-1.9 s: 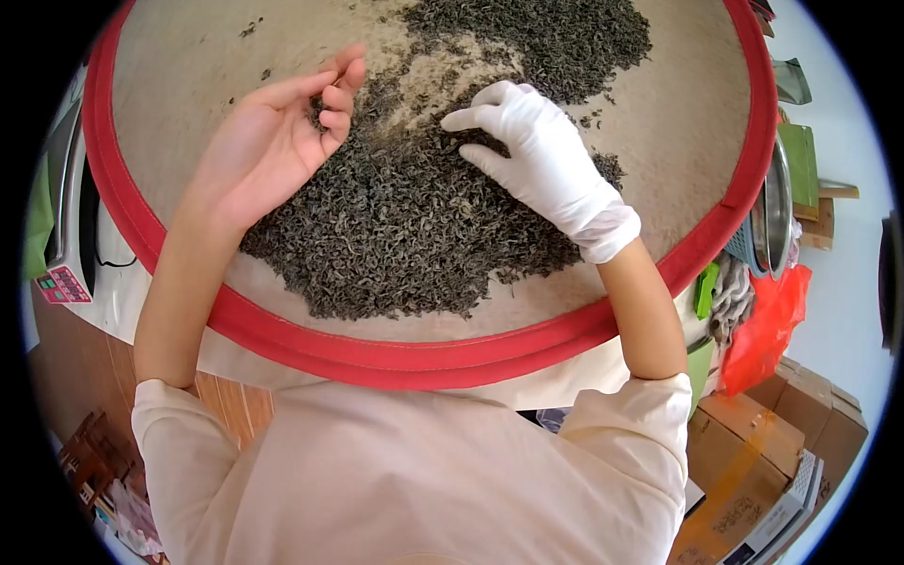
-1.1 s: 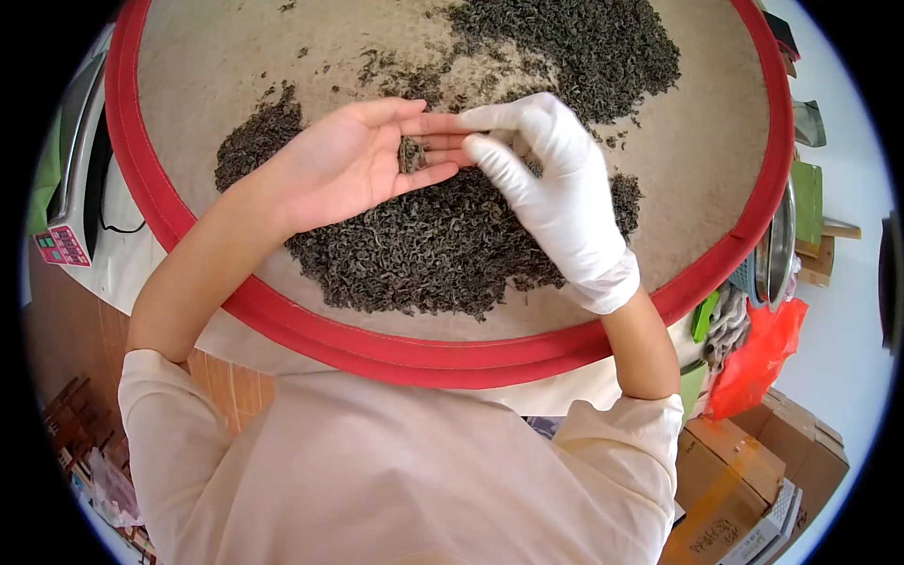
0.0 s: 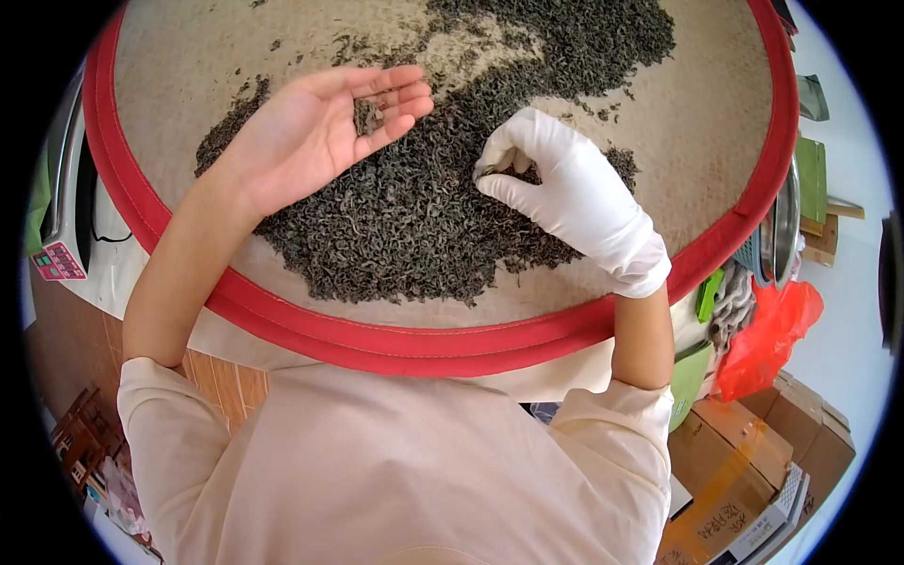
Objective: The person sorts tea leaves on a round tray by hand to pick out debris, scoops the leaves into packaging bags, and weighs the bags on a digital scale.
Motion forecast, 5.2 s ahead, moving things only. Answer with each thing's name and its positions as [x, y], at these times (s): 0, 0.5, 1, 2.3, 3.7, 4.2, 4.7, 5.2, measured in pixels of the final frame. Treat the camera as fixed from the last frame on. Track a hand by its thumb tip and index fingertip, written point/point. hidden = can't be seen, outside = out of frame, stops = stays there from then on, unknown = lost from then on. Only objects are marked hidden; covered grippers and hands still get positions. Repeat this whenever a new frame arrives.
small clump of tea debris: [367, 116] [403, 157] [372, 126] [359, 112] [355, 116] [393, 153] [324, 88] [325, 74]
pile of dark tea leaves: [403, 219] [403, 219] [436, 198] [406, 215] [406, 215] [406, 215] [384, 213] [381, 214]
left hand: [374, 69]/[415, 76] [417, 97]/[467, 132] [386, 86]/[417, 90] [366, 71]/[403, 75] [367, 66]/[404, 76] [412, 99]/[457, 132] [324, 46]/[359, 41] [328, 46]/[367, 38]
right hand: [485, 188]/[492, 168] [503, 118]/[502, 93] [625, 148]/[621, 159] [525, 172]/[514, 158] [478, 172]/[463, 167] [510, 96]/[503, 64] [485, 145]/[431, 133] [483, 176]/[449, 169]

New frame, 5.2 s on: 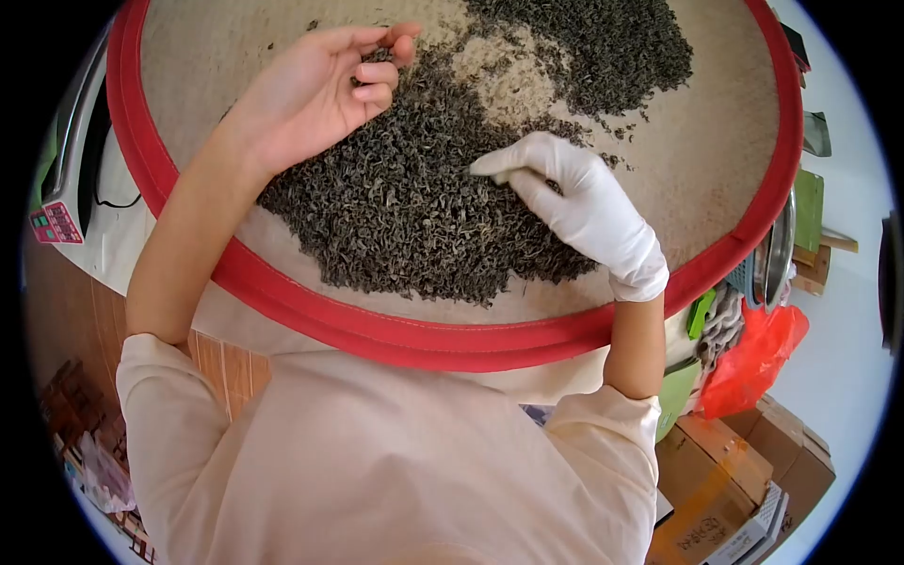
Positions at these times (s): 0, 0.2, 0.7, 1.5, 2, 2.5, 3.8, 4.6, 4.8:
small clump of tea debris: [374, 59] [372, 60] [358, 46] hidden hidden [368, 50] [362, 50] [418, 172] [411, 147]
pile of dark tea leaves: [417, 205] [417, 205] [426, 194] [393, 212] [410, 186] stops
left hand: [382, 32]/[420, 31] [376, 32]/[416, 33] outside outside [354, 6]/outside [366, 24]/[409, 20] [356, 25]/[399, 21] [413, 78]/[498, 140] [428, 89]/[484, 124]
right hand: [515, 179]/[484, 168] [517, 196]/[477, 191] [632, 184]/[637, 190] [547, 171]/[519, 163] [441, 292]/[446, 297] [514, 214]/[484, 238] [532, 274]/[545, 261] [491, 172]/[462, 95] [600, 157]/[600, 102]

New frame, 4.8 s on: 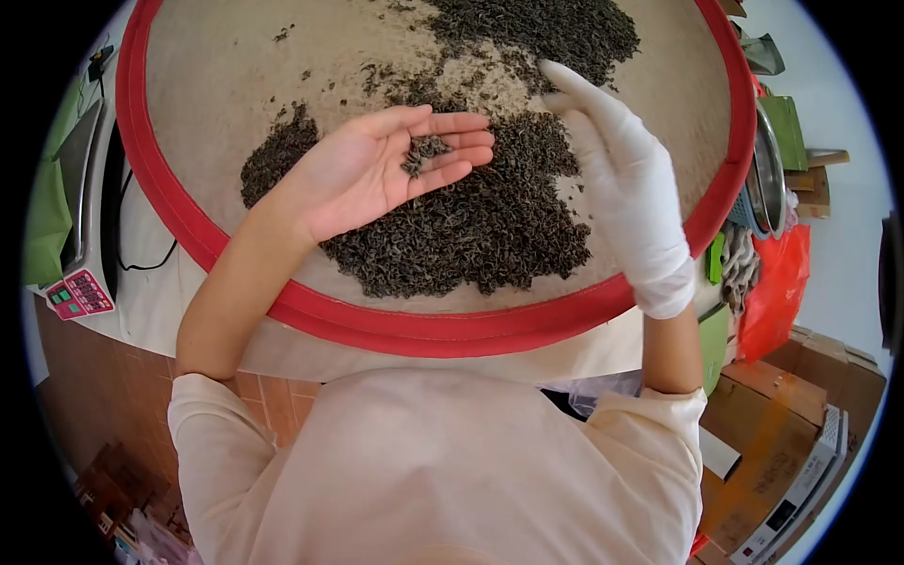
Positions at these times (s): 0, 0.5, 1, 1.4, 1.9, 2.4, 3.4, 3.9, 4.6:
small clump of tea debris: [424, 154] [359, 70] [315, 55] [315, 62] [321, 71] [323, 71] [327, 72] [317, 60] [315, 56]
pile of dark tea leaves: [431, 226] [423, 192] [410, 196] [402, 195] [402, 201] [401, 205] [398, 198] [405, 192] [403, 204]
left hand: [428, 104]/[477, 124] [330, 33]/[387, 14] [294, 25]/[330, 0] [294, 24]/[330, 1] [299, 30]/[339, 6] [301, 25]/[337, 2] [311, 27]/[341, 8] [299, 21]/outside [295, 20]/[325, 1]
right hand: [574, 122]/[562, 81] [529, 194]/[525, 166] [552, 134]/[532, 114] [474, 187]/[461, 182] [501, 167]/[487, 159] [508, 149]/[471, 125] [502, 134]/[493, 98] [511, 126]/[519, 105] [398, 88]/[387, 80]

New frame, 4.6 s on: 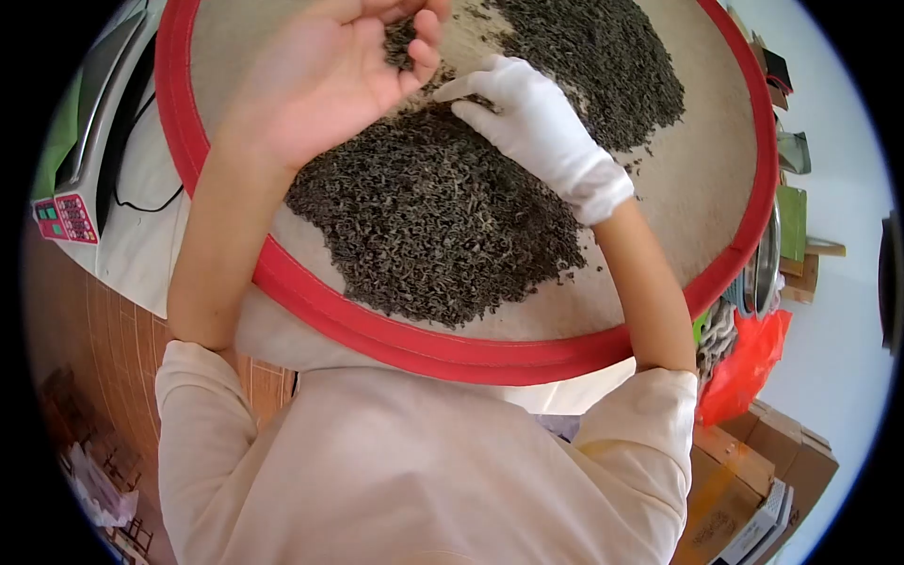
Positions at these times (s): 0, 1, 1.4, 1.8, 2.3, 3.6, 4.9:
small clump of tea debris: [400, 42] [397, 36] [394, 37] [400, 46] [447, 111] [417, 71] [368, 58]
left hand: outside outside outside outside [449, 66]/[488, 72] [409, 21]/[445, 19] [379, 26]/[408, 17]
right hand: [464, 100]/[453, 89] [417, 123]/[424, 107] [476, 85]/[455, 94] [501, 88]/[493, 84] [494, 92]/[503, 83] [501, 220]/[506, 201] [703, 415]/[692, 405]

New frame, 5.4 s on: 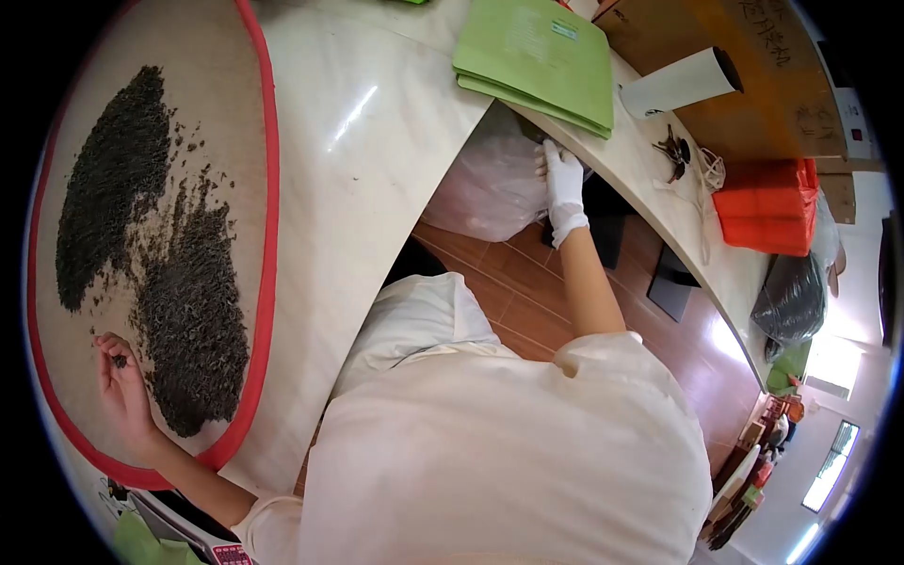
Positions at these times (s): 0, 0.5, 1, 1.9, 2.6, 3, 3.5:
green packaging bag: [144, 545] [144, 545] [144, 545] [144, 545] [144, 545] [144, 545] outside
small clump of tea debris: [119, 362] [131, 349] [105, 258] hidden hidden hidden hidden
left hand: [101, 354]/[96, 339] [115, 344]/[113, 325] [91, 245]/[100, 220] [92, 102]/[139, 54] [148, 489]/[102, 417] unknown
right hand: [541, 140]/[535, 152] [557, 155]/[539, 167] [315, 156]/[326, 157] [81, 135]/[88, 124] unknown

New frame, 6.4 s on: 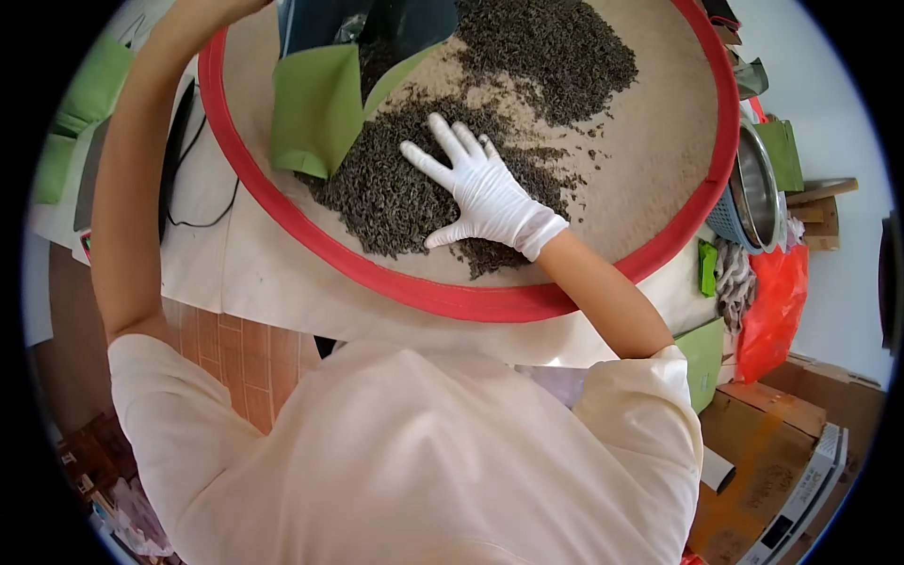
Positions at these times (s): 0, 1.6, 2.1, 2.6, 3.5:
green packaging bag: [339, 82] hidden hidden hidden [421, 14]
pile of dark tea leaves: [424, 191] hidden hidden hidden [383, 226]

